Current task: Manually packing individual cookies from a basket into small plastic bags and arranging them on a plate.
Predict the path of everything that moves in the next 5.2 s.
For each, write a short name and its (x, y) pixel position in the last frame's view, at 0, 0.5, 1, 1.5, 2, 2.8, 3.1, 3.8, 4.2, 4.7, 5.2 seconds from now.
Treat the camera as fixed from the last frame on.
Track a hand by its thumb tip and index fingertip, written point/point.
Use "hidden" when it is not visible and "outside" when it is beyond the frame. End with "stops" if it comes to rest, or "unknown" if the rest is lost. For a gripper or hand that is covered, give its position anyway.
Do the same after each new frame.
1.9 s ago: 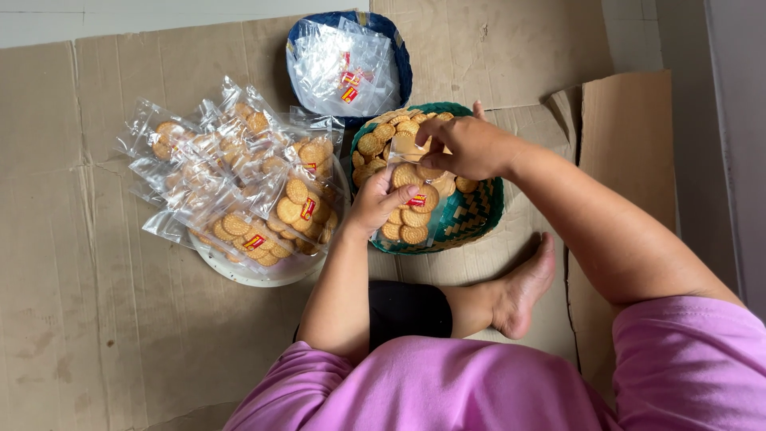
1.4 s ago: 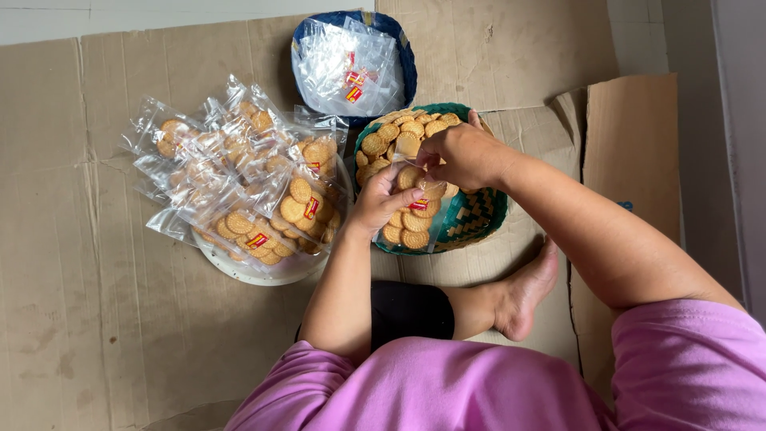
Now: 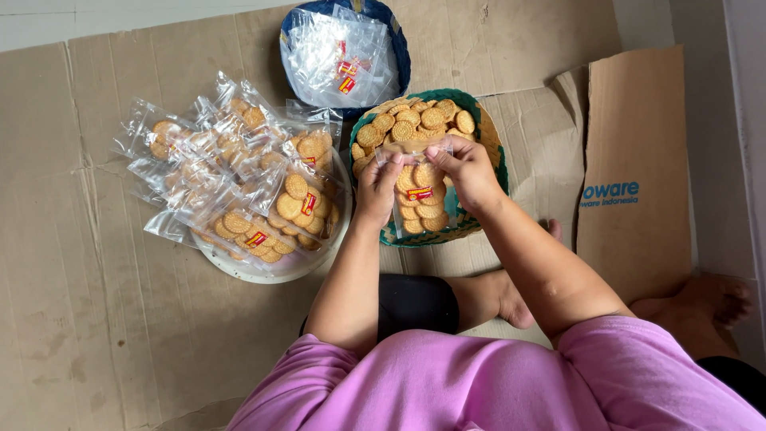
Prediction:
clear plastic bag full of cookies: (419, 192) (418, 198) (416, 196) (418, 199) (386, 198) (256, 255) (262, 247) (253, 234) stops
left hand: (401, 156)/(410, 161) (399, 154)/(405, 160) (404, 156)/(402, 159) (403, 164)/(401, 168) (360, 185)/(354, 191) (214, 262)/(213, 258) (221, 261)/(202, 245) (291, 423)/(253, 367) (298, 403)/(258, 349) (273, 382)/(265, 357) (274, 380)/(268, 353)
right hand: (426, 148)/(425, 154) (432, 153)/(438, 158) (417, 158)/(425, 161) (410, 167)/(419, 169) (395, 180)/(407, 173) (263, 256)/(273, 253) (307, 243)/(307, 227) (421, 121)/(422, 117) (367, 93)/(367, 88) (335, 102)/(322, 46) (291, 86)/(318, 59)

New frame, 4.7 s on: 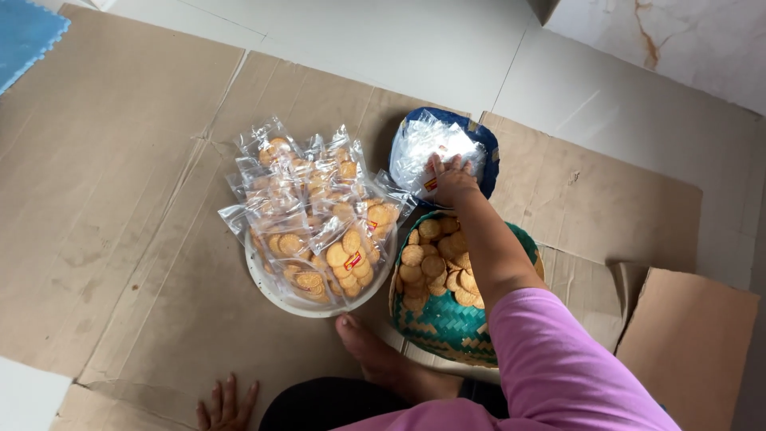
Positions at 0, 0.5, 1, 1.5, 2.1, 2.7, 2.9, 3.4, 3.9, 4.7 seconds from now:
clear plastic bag with red label: hidden (434, 158) (433, 155) (483, 240) (465, 306) (403, 346) (404, 351) (432, 318) (423, 282) (433, 304)
left hand: (249, 409)/(257, 383) (251, 409)/(260, 381) (251, 423)/(257, 376) (323, 308)/(307, 282) (474, 296)/(444, 247) (410, 328)/(438, 299) (411, 339)/(434, 294) (424, 317)/(450, 282) (389, 270)/(433, 255) (402, 266)/(453, 261)
right hand: (425, 198)/(435, 153) (397, 174)/(427, 161) (435, 170)/(430, 166) (494, 259)/(495, 229) (465, 370)/(461, 346) (431, 334)/(436, 316) (432, 342)/(435, 338) (452, 305)/(467, 301) (475, 234)/(480, 233) (443, 262)/(456, 257)

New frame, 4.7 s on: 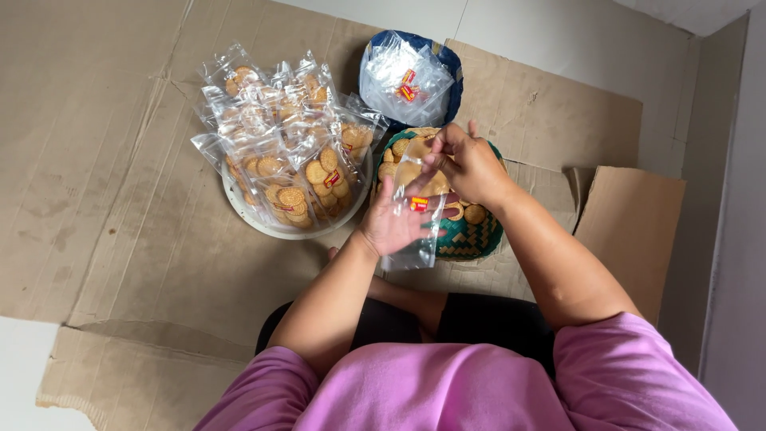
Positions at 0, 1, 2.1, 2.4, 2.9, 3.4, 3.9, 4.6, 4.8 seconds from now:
clear plastic bag with red label: (415, 207) (379, 180) (413, 209) (418, 218) (420, 222) (434, 197) (434, 170) (419, 156) (421, 163)
round golden cookie: hidden hidden (497, 160) (493, 167) (466, 187) (418, 208) (404, 177) (387, 164) (388, 169)
left hand: (383, 172)/(433, 168) (357, 175)/(380, 145) (390, 189)/(429, 183) (398, 199)/(435, 195) (400, 202)/(439, 203) (379, 169)/(438, 190) (412, 191)/(419, 184) (399, 181)/(402, 170) (400, 185)/(403, 174)
right hand: (425, 159)/(437, 155) (420, 199)/(415, 188) (505, 165)/(517, 150) (496, 174)/(504, 164) (471, 192)/(482, 179) (473, 203)/(475, 194) (493, 169)/(502, 140) (450, 216)/(438, 206) (454, 207)/(452, 195)

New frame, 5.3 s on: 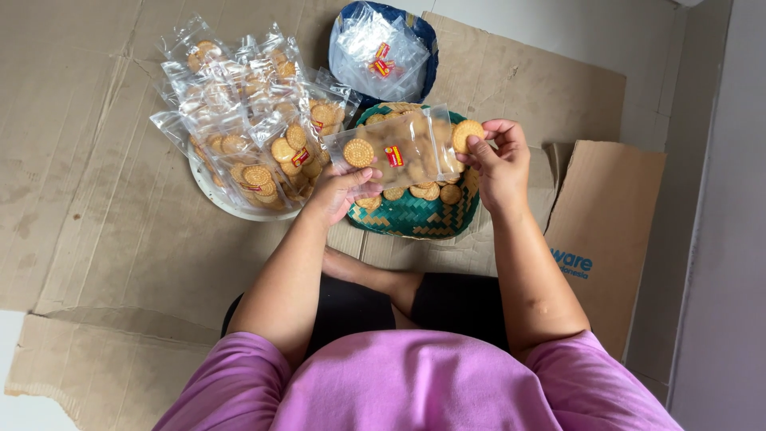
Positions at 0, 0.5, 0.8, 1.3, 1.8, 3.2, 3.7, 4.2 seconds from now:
clear plastic bag with red label: (393, 153) (395, 157) (396, 158) (395, 155) (396, 158) (414, 164) (409, 177) (407, 188)
round golden cookie: (358, 152) (361, 153) (361, 155) (358, 153) (359, 153) (383, 155) (376, 165) (379, 173)
round golden cookie: (468, 136) (469, 140) (470, 142) (440, 151) (426, 157) (417, 157) (392, 183) (387, 198)
left hand: (367, 171)/(372, 159) (369, 174)/(374, 161) (370, 174)/(374, 162) (369, 172)/(373, 161) (371, 172)/(377, 162) (386, 172)/(389, 173) (381, 176)/(381, 175) (390, 182)/(390, 179)
right hand: (474, 134)/(487, 126) (474, 139)/(485, 128) (472, 140)/(482, 126) (440, 161)/(448, 141) (439, 170)/(441, 147) (429, 168)/(432, 144) (420, 189)/(412, 179) (417, 206)/(407, 193)

